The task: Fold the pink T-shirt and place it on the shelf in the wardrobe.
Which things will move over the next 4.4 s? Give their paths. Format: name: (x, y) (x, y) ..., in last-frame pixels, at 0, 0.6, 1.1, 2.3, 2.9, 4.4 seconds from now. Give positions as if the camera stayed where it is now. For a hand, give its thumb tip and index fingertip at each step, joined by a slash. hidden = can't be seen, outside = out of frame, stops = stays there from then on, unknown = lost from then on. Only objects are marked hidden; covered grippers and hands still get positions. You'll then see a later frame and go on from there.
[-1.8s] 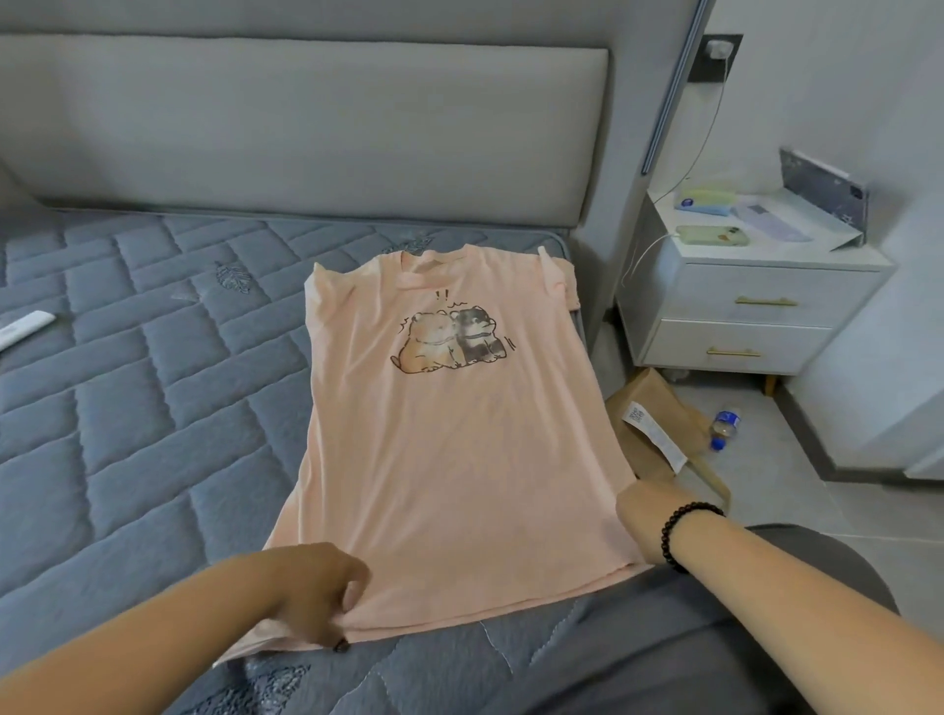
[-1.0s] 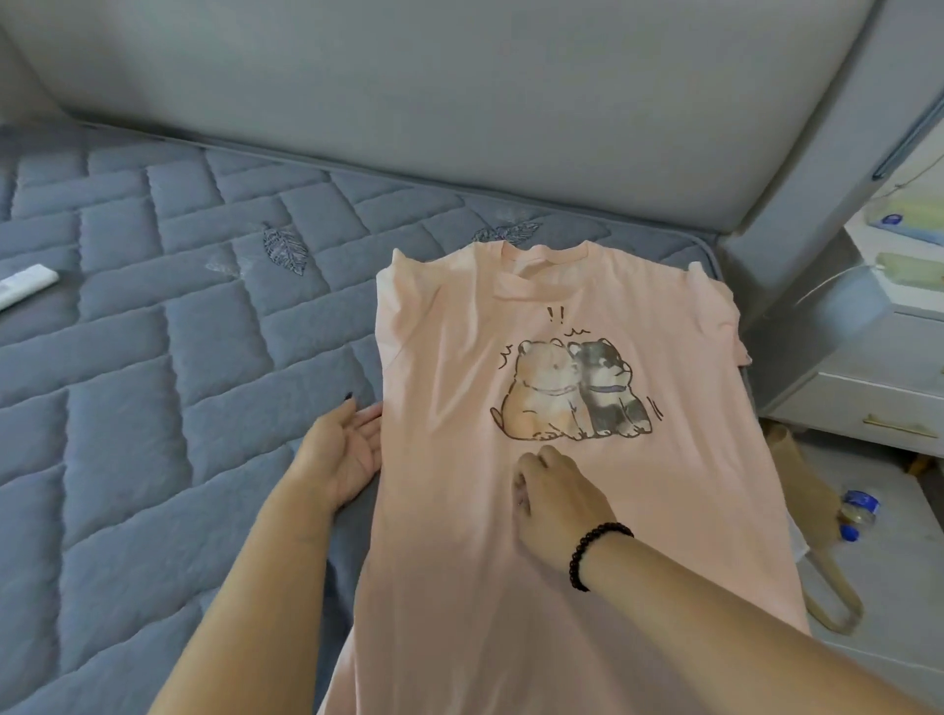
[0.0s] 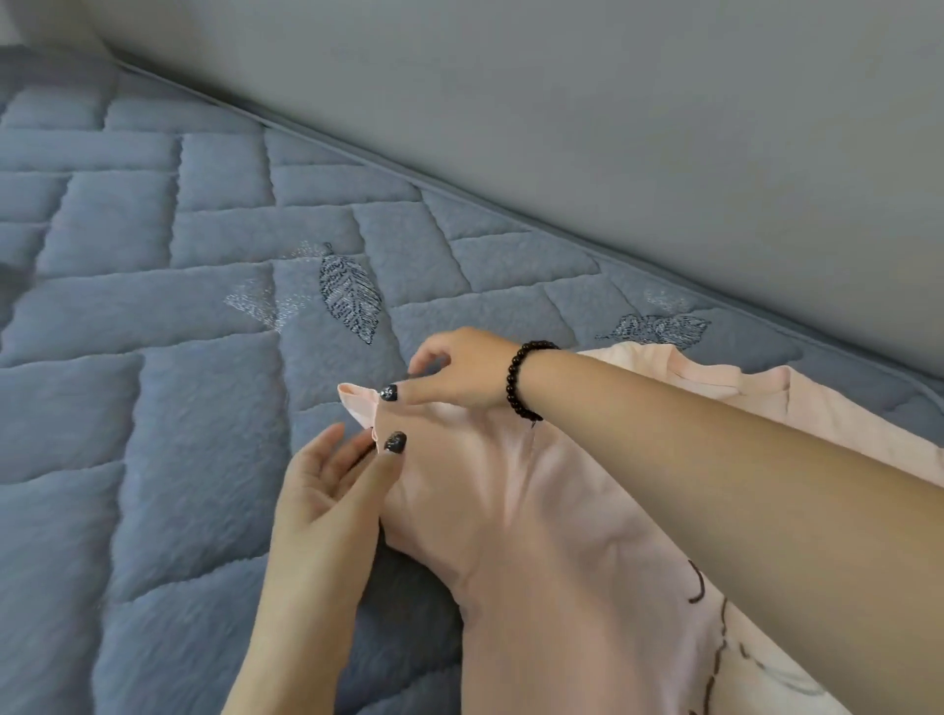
pink T-shirt: (634, 590) (687, 616) (774, 654) outside (873, 694) (850, 696)
left hand: (388, 449)/(347, 421) (543, 505)/(533, 481) (653, 551)/(642, 516) outside/(904, 576) outside outside
right hand: (381, 390)/(415, 388) (448, 326)/(501, 348) (654, 447)/(670, 425) outside outside outside

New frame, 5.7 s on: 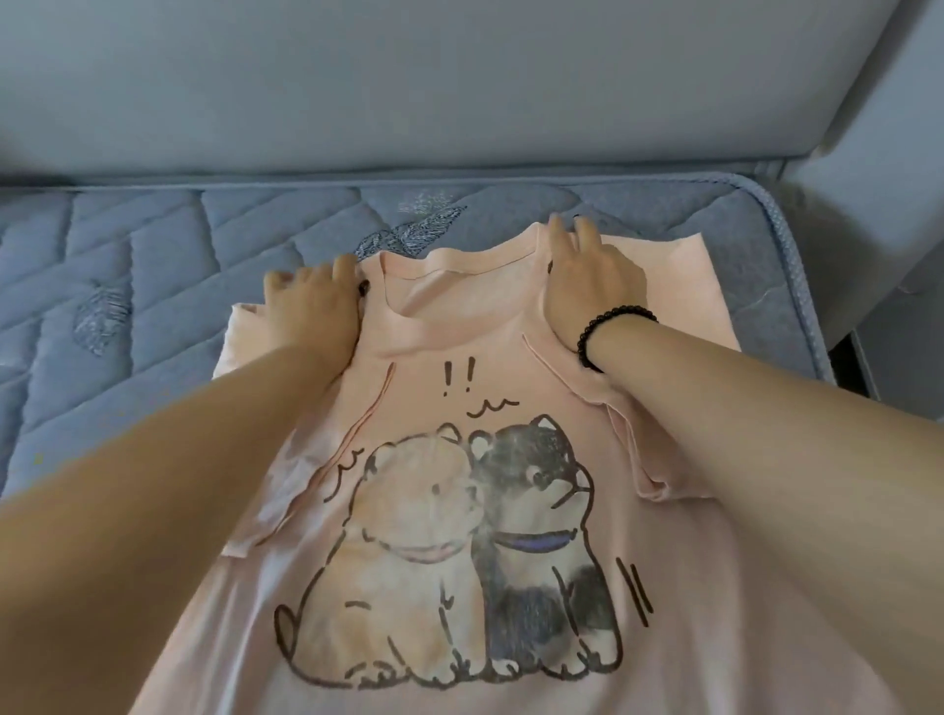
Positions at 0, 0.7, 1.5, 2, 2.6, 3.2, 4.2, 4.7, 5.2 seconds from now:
pink T-shirt: (472, 575) (470, 677) outside outside outside outside outside hidden hidden
left hand: (340, 288)/(341, 268) (303, 422)/(290, 409) unknown
right hand: (566, 271)/(560, 216) (629, 420)/(621, 417) outside unknown

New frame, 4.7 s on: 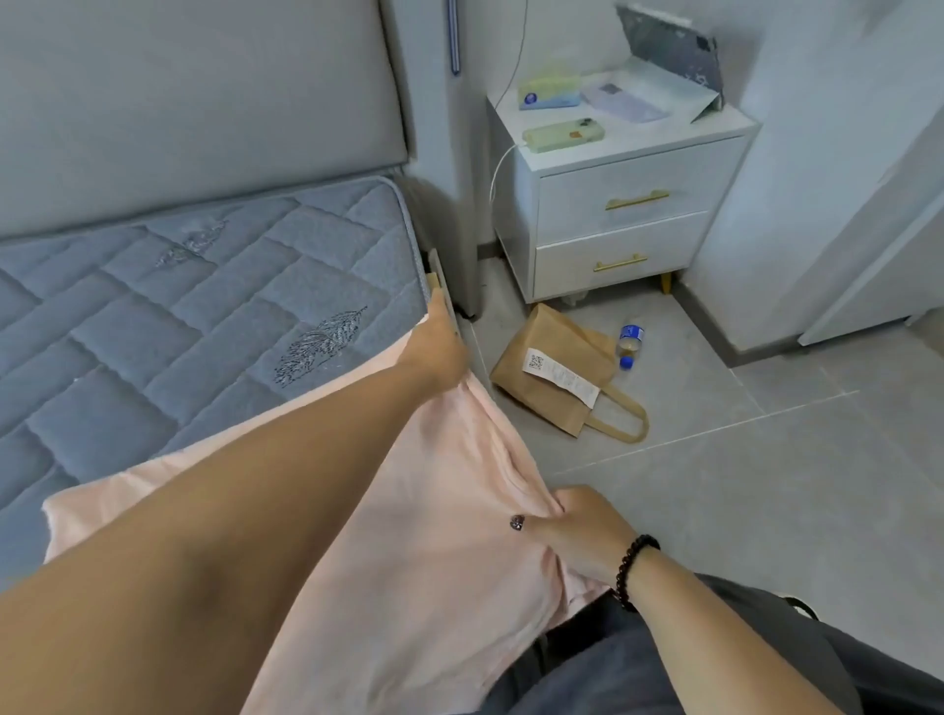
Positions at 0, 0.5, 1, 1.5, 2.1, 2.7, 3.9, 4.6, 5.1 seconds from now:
pink T-shirt: (361, 531) (221, 633) (192, 631) (182, 641) (194, 679) (121, 628) (183, 539) (183, 539) (181, 569)
left hand: (457, 346)/(452, 301) (256, 328)/(229, 270) (43, 523)/(39, 508) (82, 664)/(77, 684) outside outside (114, 588)/(126, 529) (127, 549)/(11, 574) (115, 595)/(115, 615)
right hand: (516, 520)/(545, 530) (314, 589)/(312, 601) outside (278, 668)/(308, 609) (352, 714)/outside (277, 550)/(242, 570) (224, 521)/(207, 488) (270, 485)/(299, 426) (260, 512)/(290, 496)

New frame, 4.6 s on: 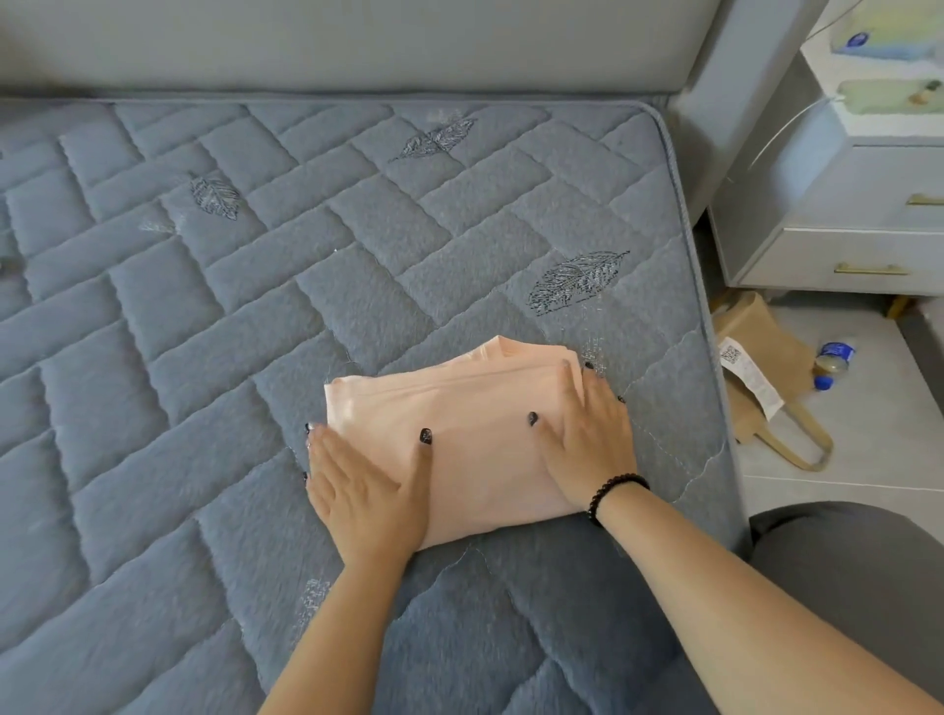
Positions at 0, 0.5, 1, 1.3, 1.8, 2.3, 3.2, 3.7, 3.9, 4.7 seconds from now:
pink T-shirt: (465, 439) (470, 470) (790, 573) outside hidden hidden hidden hidden hidden hidden
left hand: (427, 436)/(319, 421) (417, 475)/(394, 487) (659, 504)/(656, 494) outside outside unknown
right hand: (535, 413)/(568, 362) (550, 441)/(563, 432) outside/(913, 531) outside unknown

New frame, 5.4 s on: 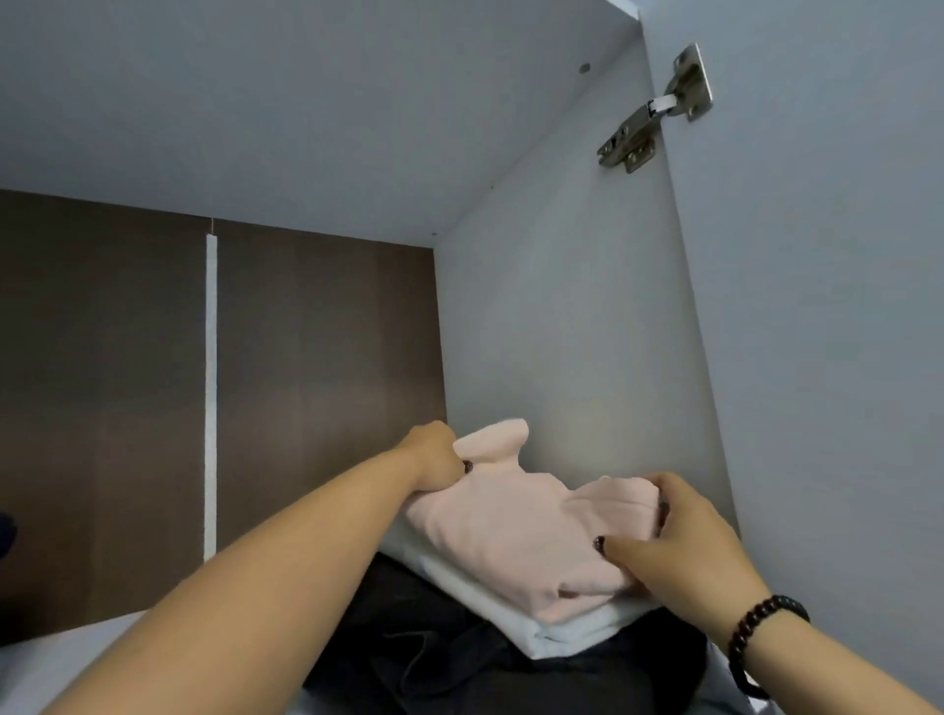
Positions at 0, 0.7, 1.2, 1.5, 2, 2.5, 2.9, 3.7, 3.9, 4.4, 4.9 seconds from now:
pink T-shirt: (531, 531) (550, 548) (568, 550) (617, 579) stops
left hand: (462, 466)/(449, 468) (499, 498)/(488, 512) (460, 502)/(439, 478) (416, 533)/(403, 535) unknown
right hand: (600, 540)/(621, 500) (475, 567)/(517, 518) (522, 563)/(529, 556) (560, 584)/(577, 616) unknown

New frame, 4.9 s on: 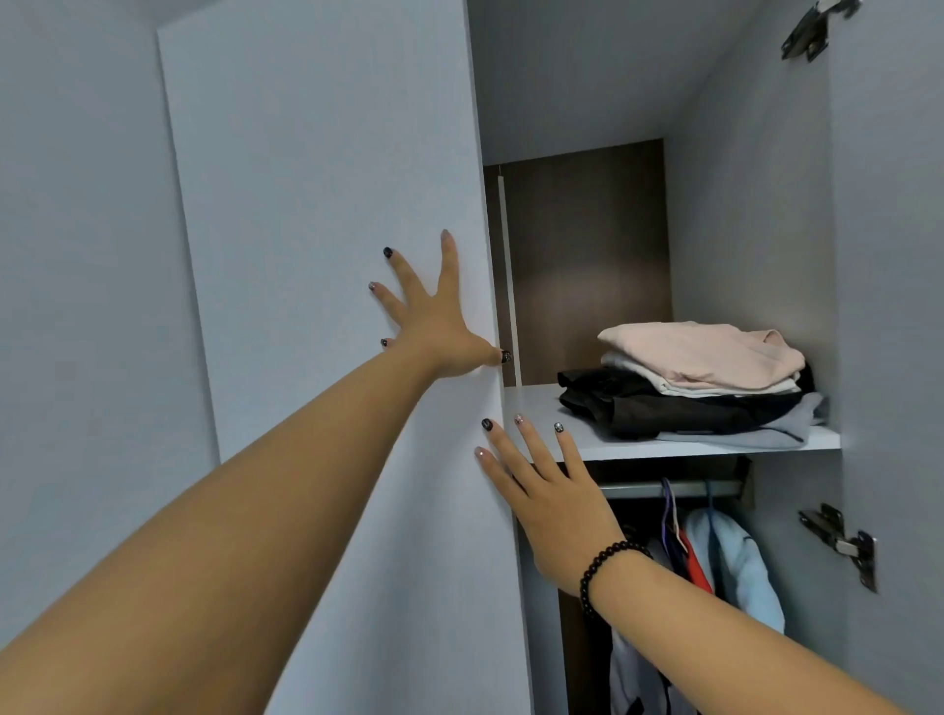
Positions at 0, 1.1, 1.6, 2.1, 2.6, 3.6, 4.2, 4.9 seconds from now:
white wardrobe door with black handle: (892, 383) (892, 383) (892, 383) (892, 383) outside outside (746, 335) (694, 354)
left hand: (508, 345)/(442, 232) (499, 361)/(464, 298) (608, 327)/(575, 229) outside unknown
right hand: (531, 510)/(487, 433) (575, 522)/(541, 443) (783, 476)/(731, 366) unknown

